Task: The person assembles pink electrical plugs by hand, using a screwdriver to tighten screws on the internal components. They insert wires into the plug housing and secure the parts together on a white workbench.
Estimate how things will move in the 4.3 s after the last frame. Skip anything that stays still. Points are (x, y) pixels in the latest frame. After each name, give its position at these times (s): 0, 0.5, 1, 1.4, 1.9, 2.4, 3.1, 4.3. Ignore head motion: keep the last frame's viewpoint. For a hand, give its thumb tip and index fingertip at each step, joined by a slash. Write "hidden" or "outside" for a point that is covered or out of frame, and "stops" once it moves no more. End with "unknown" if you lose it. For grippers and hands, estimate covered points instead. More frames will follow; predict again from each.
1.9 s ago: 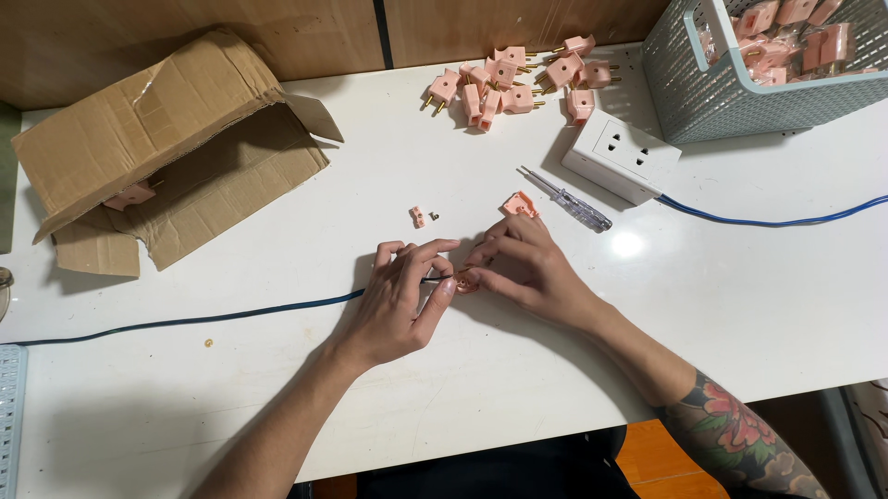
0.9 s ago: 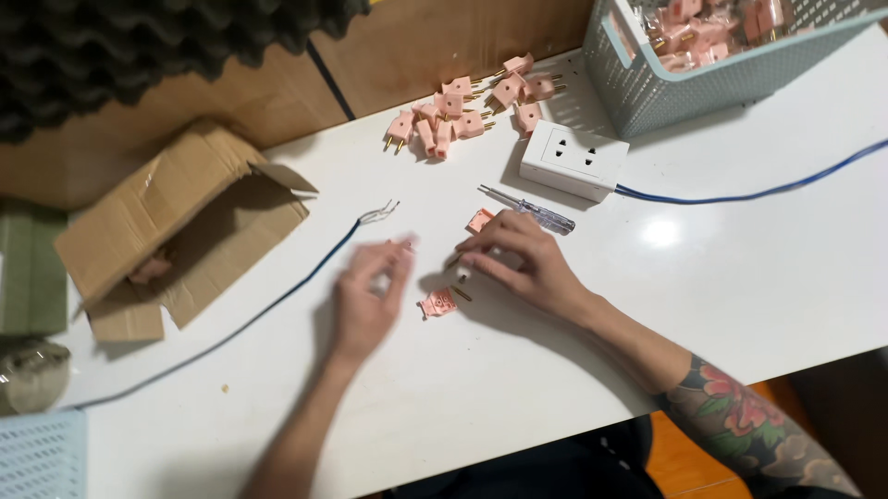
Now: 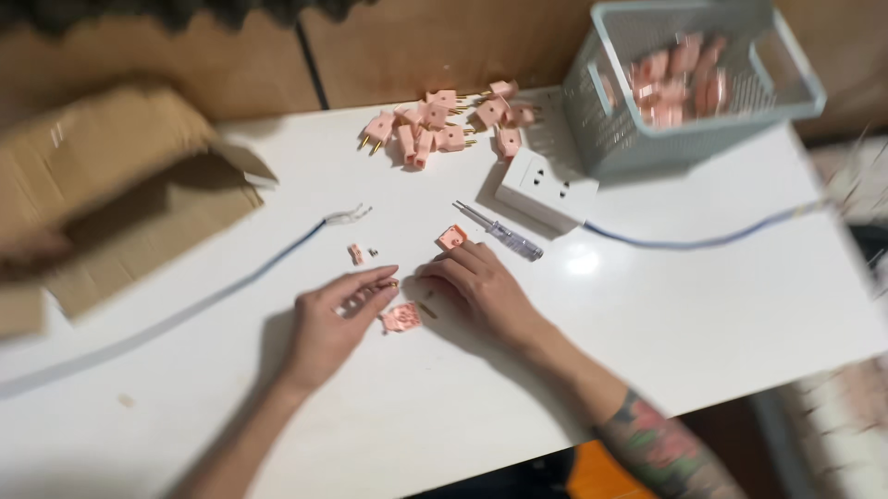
brass plug pin: (427, 310) (427, 310) hidden hidden hidden hidden hidden (450, 286)
left hand: (400, 295)/(395, 270) (400, 306)/(407, 285) (403, 306)/(408, 290) (408, 344)/(406, 281) (399, 330)/(404, 290) (397, 330)/(399, 309) (397, 330)/(397, 302) (431, 293)/(425, 289)
right hand: (417, 288)/(414, 281) (423, 294)/(413, 290) (418, 303)/(413, 298) (419, 307)/(414, 302) (417, 308)/(411, 305) (420, 308)/(415, 307) (423, 305)/(416, 304) (470, 297)/(472, 290)

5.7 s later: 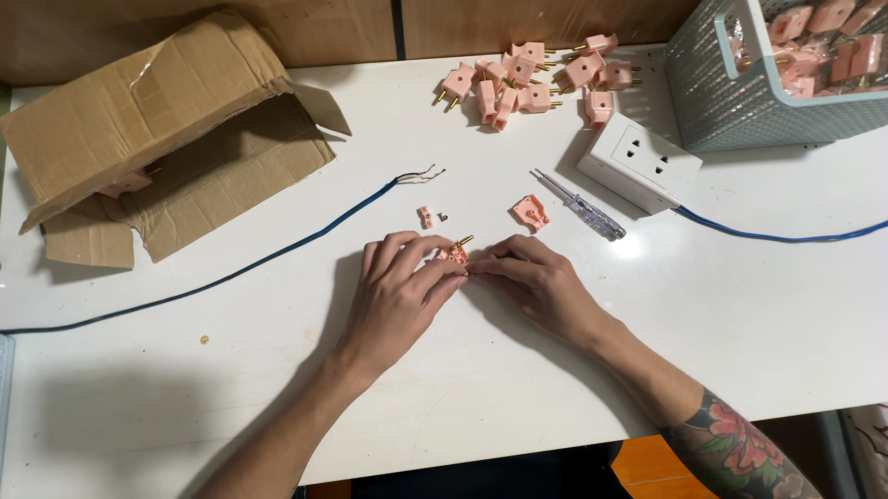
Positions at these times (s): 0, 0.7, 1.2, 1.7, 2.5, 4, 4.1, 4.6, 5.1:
clear-handled screwdriver: (581, 208) (581, 208) (581, 208) (581, 208) (581, 201) (523, 225) (518, 239) (509, 251) (507, 254)
brass plug pin: (465, 241) (470, 243) (470, 247) stops
small pink clamp piece: (425, 216) (425, 216) (425, 216) (425, 216) (461, 265) hidden hidden hidden hidden
left hand: (459, 274)/(457, 271) (456, 271)/(458, 255) (455, 276)/(458, 259) (458, 287)/(453, 257) (464, 278)/(457, 261) (462, 274)/(445, 244) (463, 276)/(449, 243) stops
right hand: (487, 279)/(472, 270) (481, 264)/(469, 260) (487, 264)/(476, 265) (484, 277)/(470, 275) (586, 212)/(602, 189) (528, 239)/(520, 199) (522, 248)/(514, 211) (504, 260)/(505, 238) (500, 263)/(505, 243)

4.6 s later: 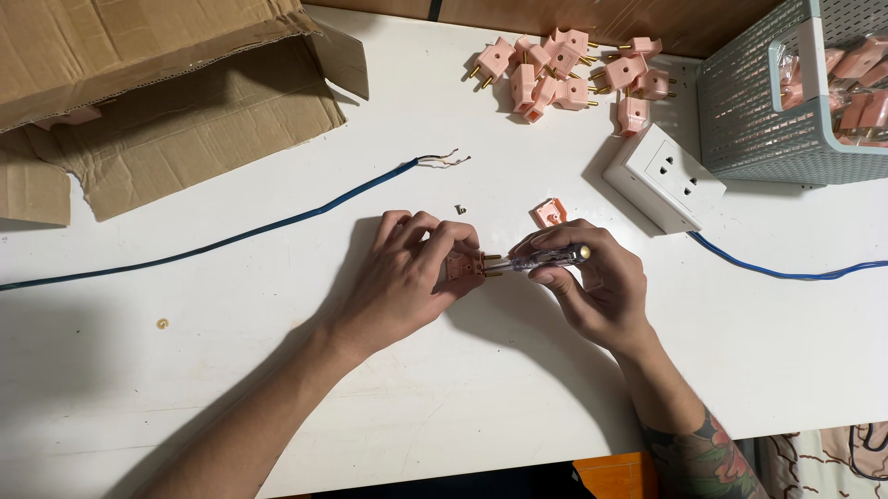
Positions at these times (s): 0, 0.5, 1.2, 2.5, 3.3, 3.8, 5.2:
clear-handled screwdriver: (538, 259) (535, 262) (530, 264) (516, 263) (507, 268) (518, 262) (596, 182)
right hand: (534, 270)/(539, 246) (528, 271)/(539, 251) (521, 278)/(544, 250) (523, 270)/(529, 245) (513, 279)/(525, 258) (535, 264)/(514, 249) (604, 197)/(609, 182)

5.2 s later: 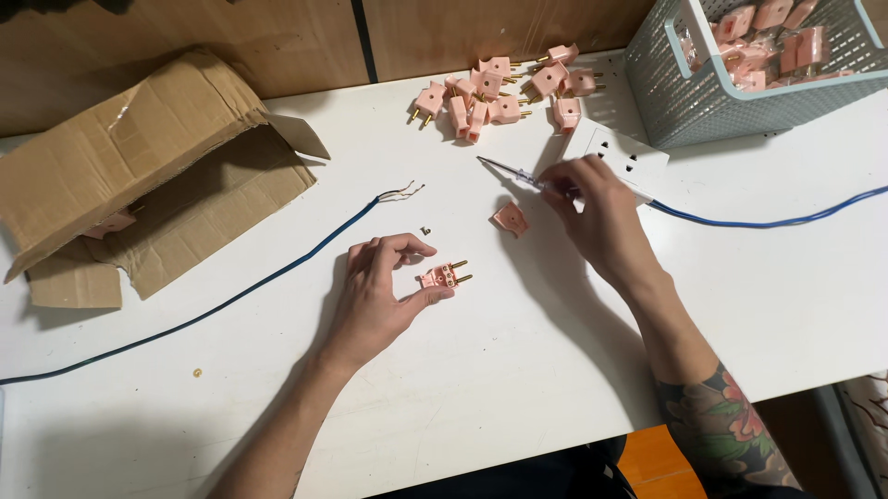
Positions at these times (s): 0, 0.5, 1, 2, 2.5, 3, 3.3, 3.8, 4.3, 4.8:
pink plug housing base: (438, 277) (436, 279) (435, 276) (433, 285) (437, 288) (431, 277) (387, 246) (396, 250) (421, 272) (395, 249)
pink plug cover: (511, 219) (511, 220) (446, 269) (434, 278) (437, 282) (432, 271) (388, 240) (396, 244) (421, 266) (396, 245)
brass plug pin: (458, 263) (457, 263) hidden hidden (458, 270) (431, 246) (412, 230) (412, 234) stops
brass plug pin: (463, 279) (462, 278) hidden hidden hidden hidden (418, 236) (423, 250) stops
left hand: (452, 295)/(421, 256) (432, 302)/(415, 257) (466, 304)/(436, 284) (425, 305)/(408, 269) (434, 294)/(429, 276) (425, 280)/(420, 271) (383, 249)/(380, 246) (383, 253)/(388, 254) (410, 275)/(414, 275) (390, 250)/(392, 237)
right hand: (547, 192)/(549, 177) (508, 236)/(503, 201) (447, 289)/(440, 256) (448, 295)/(434, 270) (446, 296)/(433, 263) (439, 284)/(432, 262) (441, 229)/(437, 216) (443, 223)/(450, 222) (423, 271)/(422, 252) (451, 242)/(445, 232)

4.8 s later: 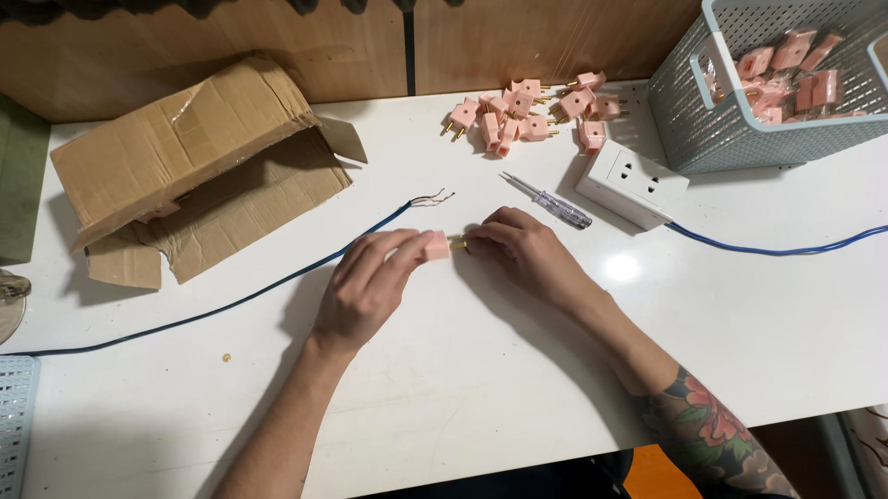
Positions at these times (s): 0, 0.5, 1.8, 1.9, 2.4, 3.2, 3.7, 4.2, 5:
pink plug housing base: (434, 248) (429, 229) (409, 216) (408, 217) (424, 226) (446, 243) (447, 242) (433, 234) (422, 232)
pink plug cover: (434, 244) (429, 226) (409, 213) (408, 214) (424, 223) (445, 240) (446, 239) (433, 231) (422, 229)
clear-handled screwdriver: (549, 202) (549, 202) (549, 202) (549, 202) (549, 202) (549, 202) (549, 202) (550, 198) (484, 257)
brass plug pin: (455, 238) (442, 208) (412, 191) (411, 190) (427, 201) (460, 224) (460, 223) (434, 210) (426, 210)
brass plug pin: (457, 247) (450, 216) (425, 197) (424, 196) (440, 207) (472, 231) (470, 231) (449, 216) (440, 215)
left hand: (429, 248)/(433, 235) (428, 242)/(423, 224) (410, 229)/(405, 212) (410, 228)/(404, 212) (422, 237)/(423, 223) (457, 258)/(454, 242) (456, 259)/(452, 241) (434, 245)/(433, 235) (423, 246)/(419, 235)
right hand: (480, 248)/(475, 238) (476, 249)/(482, 243) (450, 250)/(451, 245) (450, 251)/(449, 245) (452, 263)/(455, 248) (462, 257)/(460, 247) (464, 252)/(465, 244) (551, 217)/(560, 204) (496, 266)/(487, 260)

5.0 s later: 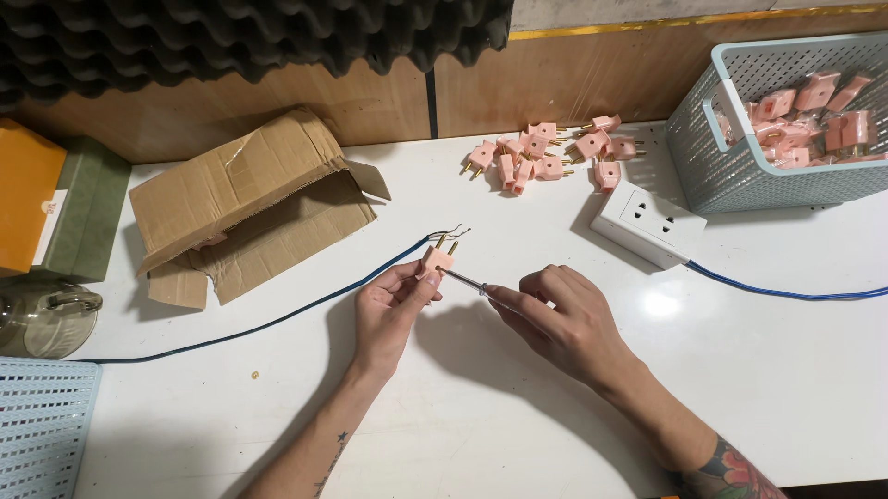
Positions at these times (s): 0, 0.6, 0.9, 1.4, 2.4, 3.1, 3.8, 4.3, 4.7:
pink plug housing base: (436, 263) (433, 264) (426, 263) (426, 261) (436, 288) (455, 318) (461, 326) (457, 320) (475, 320)
pink plug cover: (436, 261) (433, 262) (426, 260) (426, 258) (435, 285) (455, 317) (461, 324) (457, 319) (474, 318)
brass plug pin: (440, 243) (441, 244) (436, 241) (436, 241) (447, 263) (473, 294) (479, 304) (473, 296) (494, 298)
brass plug pin: (452, 248) (451, 249) (444, 246) (446, 248) (458, 278) (482, 315) (488, 324) (484, 316) (504, 317)
left hand: (435, 277)/(433, 266) (433, 282)/(426, 265) (425, 278)/(417, 260) (420, 278)/(416, 258) (433, 303)/(426, 302) (441, 326)/(444, 332) (444, 335)/(449, 341) stops
right hand: (502, 299)/(492, 292) (503, 301)/(485, 299) (497, 307)/(478, 299) (498, 310)/(474, 300) (491, 289)/(472, 298) (503, 299)/(492, 309) (495, 306)/(483, 313) (502, 309)/(491, 312) (509, 311)/(502, 334)

